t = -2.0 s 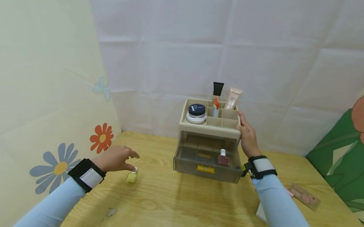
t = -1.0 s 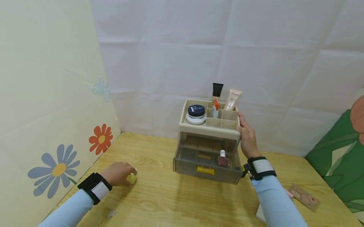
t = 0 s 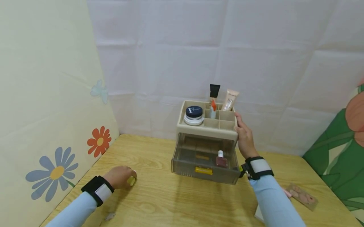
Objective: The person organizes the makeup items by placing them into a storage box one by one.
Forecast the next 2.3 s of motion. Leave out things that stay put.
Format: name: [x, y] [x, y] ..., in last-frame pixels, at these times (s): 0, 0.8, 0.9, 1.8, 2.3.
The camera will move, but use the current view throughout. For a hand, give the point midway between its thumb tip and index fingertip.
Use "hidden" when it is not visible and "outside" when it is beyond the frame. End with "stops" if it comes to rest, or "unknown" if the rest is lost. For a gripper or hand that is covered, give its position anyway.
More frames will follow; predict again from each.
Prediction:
yellow nail polish bottle: [131, 180] [135, 167] [137, 164] [169, 138] [191, 139]
left hand: [140, 185] [145, 171] [147, 168] [179, 143] [201, 144]

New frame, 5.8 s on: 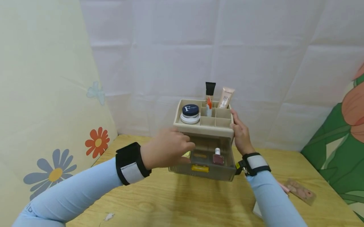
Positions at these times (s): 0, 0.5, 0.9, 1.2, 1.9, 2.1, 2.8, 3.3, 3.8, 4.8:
translucent drawer with yellow handle: [202, 159] [202, 159] [201, 160] [202, 160] [202, 158] [202, 156] [203, 147] [202, 142] stops
left hand: [196, 159] [202, 171] [206, 172] [208, 170] [208, 165] [208, 163] [209, 150] [208, 143] [207, 139] [207, 137]

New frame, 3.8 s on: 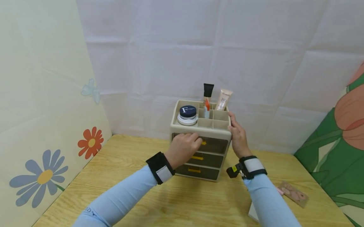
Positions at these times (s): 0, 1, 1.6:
left hand: [205, 142] [204, 140] [184, 110]

